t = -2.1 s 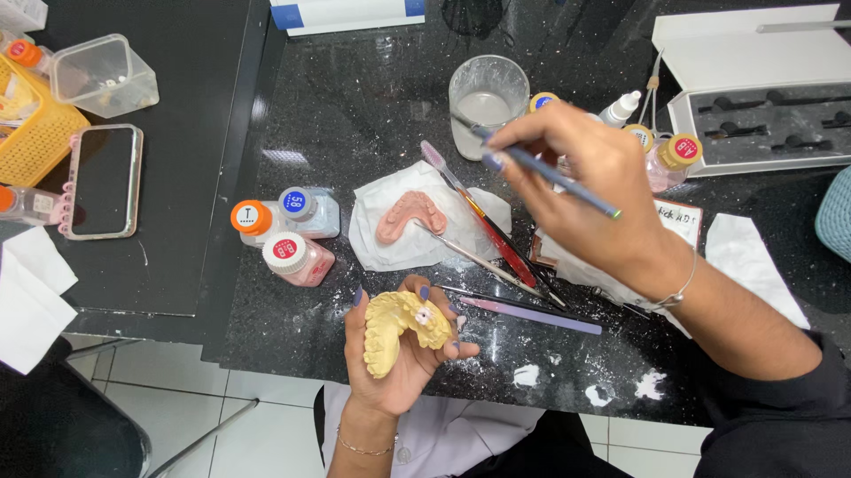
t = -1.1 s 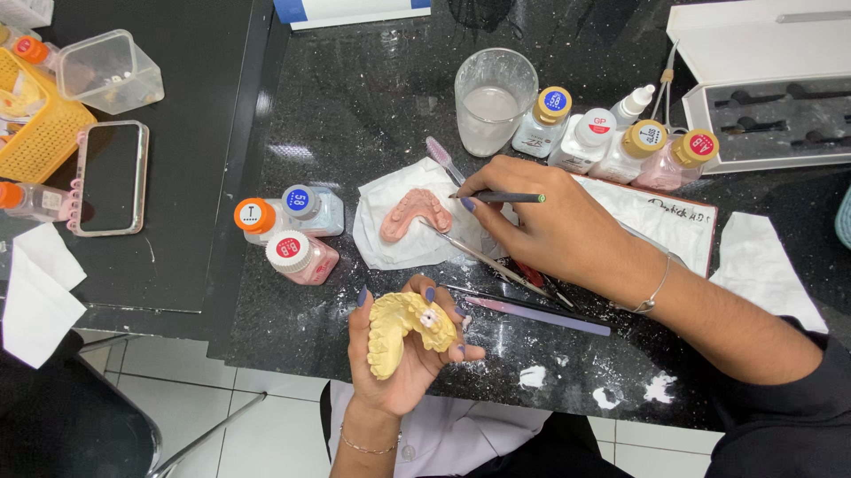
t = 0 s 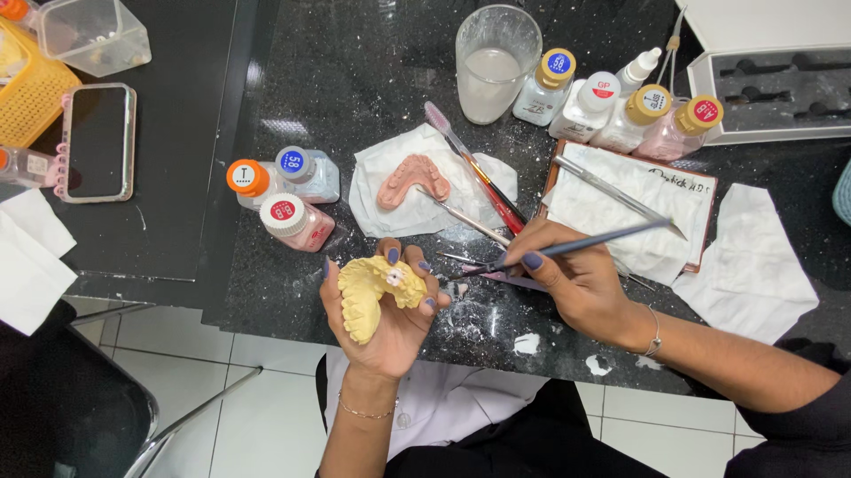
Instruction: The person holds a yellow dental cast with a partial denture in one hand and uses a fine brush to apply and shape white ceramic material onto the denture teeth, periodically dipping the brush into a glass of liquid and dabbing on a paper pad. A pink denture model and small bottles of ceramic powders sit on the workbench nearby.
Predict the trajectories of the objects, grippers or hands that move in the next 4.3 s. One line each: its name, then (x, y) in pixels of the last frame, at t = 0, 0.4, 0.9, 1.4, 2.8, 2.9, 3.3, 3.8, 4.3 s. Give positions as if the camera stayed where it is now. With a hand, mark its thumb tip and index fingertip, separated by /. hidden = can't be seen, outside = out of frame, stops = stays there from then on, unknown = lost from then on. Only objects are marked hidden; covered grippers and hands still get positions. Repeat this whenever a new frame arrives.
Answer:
blue-gray fine brush with green end: (558, 250) (552, 237) (549, 238) (550, 240) (567, 245) (560, 248) (566, 251) (575, 249) (666, 191)
right hand: (528, 261)/(511, 261) (519, 250)/(513, 259) (516, 252)/(511, 261) (516, 253)/(510, 262) (535, 251)/(522, 261) (528, 253)/(518, 264) (534, 255)/(525, 265) (547, 248)/(525, 254) (667, 183)/(622, 217)

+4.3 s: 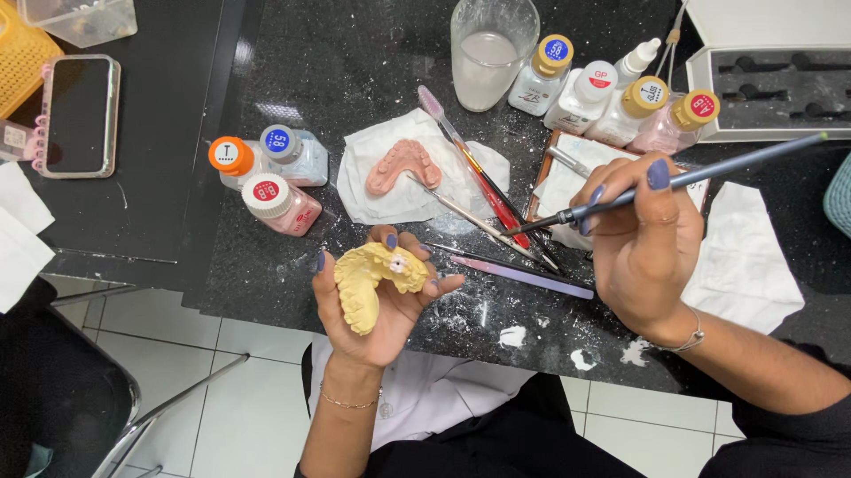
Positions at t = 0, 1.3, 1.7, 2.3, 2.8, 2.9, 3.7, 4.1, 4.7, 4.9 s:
blue-gray fine brush with green end: (660, 186) (596, 226) (607, 227) (565, 217) (519, 288) (520, 291) (551, 277) (539, 256) (602, 307) (597, 306)
left hand: (319, 255)/(386, 245) (324, 246)/(385, 242) (323, 247)/(383, 241) (323, 245)/(389, 243) (318, 246)/(384, 240) (318, 245)/(385, 238) (311, 247)/(372, 233) stops
right hand: (661, 177)/(614, 211) (575, 224)/(552, 245) (578, 222)/(554, 237) (527, 212)/(527, 212) (495, 290)/(485, 277) (494, 291)/(485, 280) (525, 274)/(513, 262) (520, 258)/(515, 243) (568, 304)/(556, 291) (561, 304)/(548, 288)

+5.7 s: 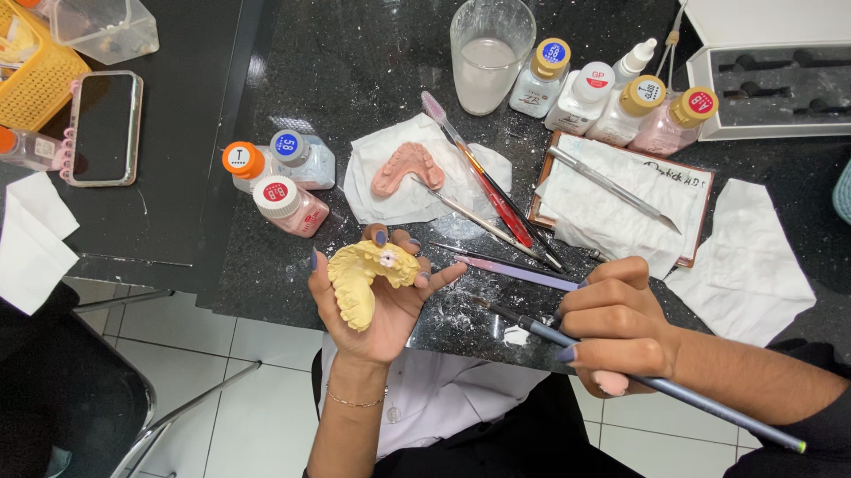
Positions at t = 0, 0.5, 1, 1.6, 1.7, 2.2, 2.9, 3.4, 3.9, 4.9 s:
blue-gray fine brush with green end: (638, 373) (612, 341) (614, 345) (607, 381) (612, 379) (609, 386) (600, 369) (595, 366) (600, 372) (591, 365)
right hand: (592, 372)/(582, 347) (565, 332)/(553, 321) (564, 336)/(554, 323) (583, 406)/(559, 356) (589, 405)/(565, 357) (584, 409)/(558, 359) (568, 380)/(552, 340) (556, 366)/(545, 338) stops

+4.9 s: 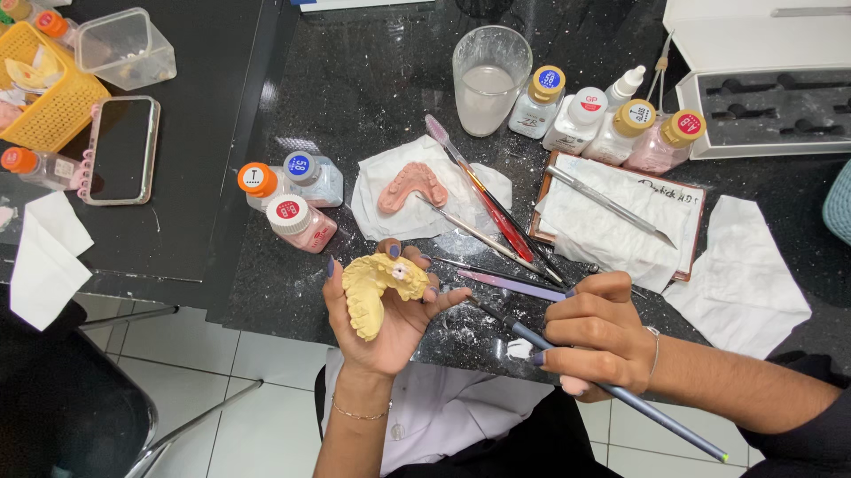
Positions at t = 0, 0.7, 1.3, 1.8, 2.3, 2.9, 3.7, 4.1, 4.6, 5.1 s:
yellow dental cast: (374, 285) (376, 287) (376, 286) (381, 282) (381, 281) (382, 282) (391, 279) (388, 279) stops
blue-gray fine brush with green end: (594, 378) (589, 374) (602, 384) (589, 361) (599, 362) (681, 349) (521, 305) (527, 301) (607, 235) (632, 249)
left hand: (333, 261)/(391, 253) (332, 265)/(389, 257) (334, 266)/(392, 254) (339, 261)/(396, 248) (341, 260)/(399, 245) (344, 259)/(399, 248) (354, 254)/(410, 242) (350, 257)/(406, 248) (350, 259)/(405, 248) (347, 261)/(402, 254)
right hand: (561, 382)/(547, 353) (512, 333)/(512, 322) (514, 340)/(513, 329) (513, 325)/(509, 314) (519, 324)/(512, 315) (561, 310)/(582, 300) (484, 313)/(477, 288) (505, 301)/(481, 288) (584, 234)/(554, 204) (610, 252)/(578, 248)

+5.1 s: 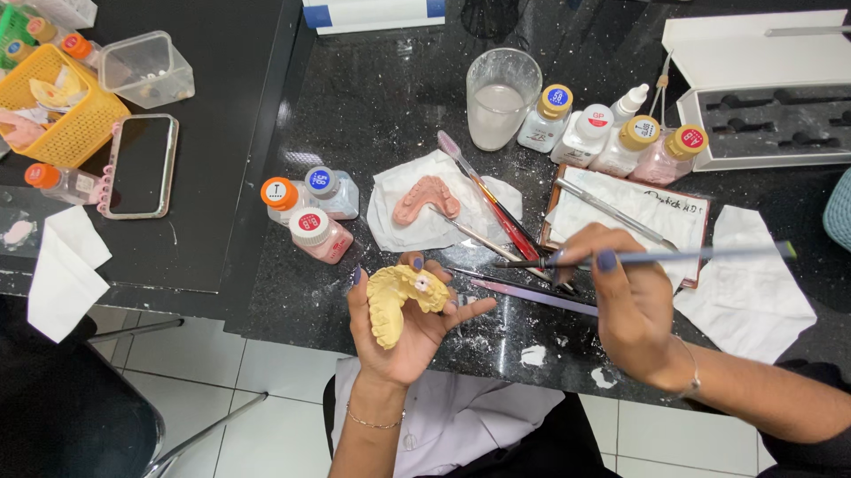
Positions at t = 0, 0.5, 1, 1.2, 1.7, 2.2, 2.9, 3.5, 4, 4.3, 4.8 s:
yellow dental cast: (396, 295) (403, 296) (400, 299) (403, 303) (402, 303) (391, 307) (378, 313) (417, 308) (418, 310) (419, 307) (422, 299)
blue-gray fine brush with green end: (640, 258) (694, 186) (567, 50) (549, 51) (620, 69) (804, 164) (849, 266) (793, 250) (795, 282) (801, 296) (718, 332)
left hand: (359, 272)/(413, 265) (366, 270)/(419, 267) (364, 275)/(418, 272) (368, 273)/(418, 279) (367, 275)/(419, 279) (354, 279)/(410, 280) (342, 284)/(397, 288) (377, 287)/(434, 283) (377, 289)/(439, 277) (378, 289)/(437, 270) (380, 278)/(434, 270)
right hand: (618, 261)/(586, 258) (641, 177)/(653, 168) (556, 63)/(559, 62) (539, 71)/(545, 67) (620, 71)/(608, 73) (798, 167)/(778, 179) outside/(835, 254) (819, 266)/(794, 266) (787, 278)/(774, 267) (779, 272)/(771, 281) (657, 287)/(655, 261)

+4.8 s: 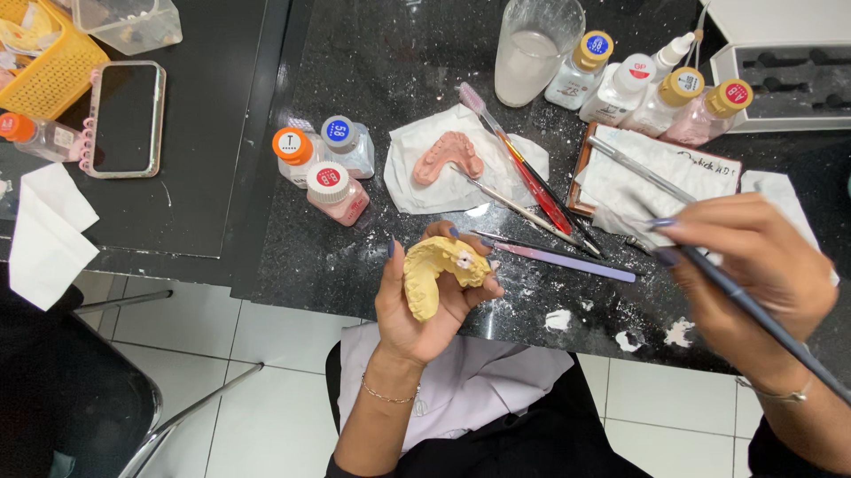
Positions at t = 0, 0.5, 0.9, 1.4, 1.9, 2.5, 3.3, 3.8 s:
blue-gray fine brush with green end: (738, 297) (630, 288) (622, 352) (619, 383) (611, 340) (625, 335) (613, 332) (612, 345)
left hand: (390, 244)/(446, 236) (381, 238)/(439, 234) (373, 245)/(431, 242) (380, 243)/(435, 236) (383, 242)/(441, 237) stops
right hand: (676, 253)/(678, 226) (535, 264)/(525, 244) (539, 301)/(536, 285) (572, 340)/(578, 339) (522, 294)/(523, 278) (526, 297)/(538, 282) (516, 297)/(530, 279) (518, 302)/(530, 289)

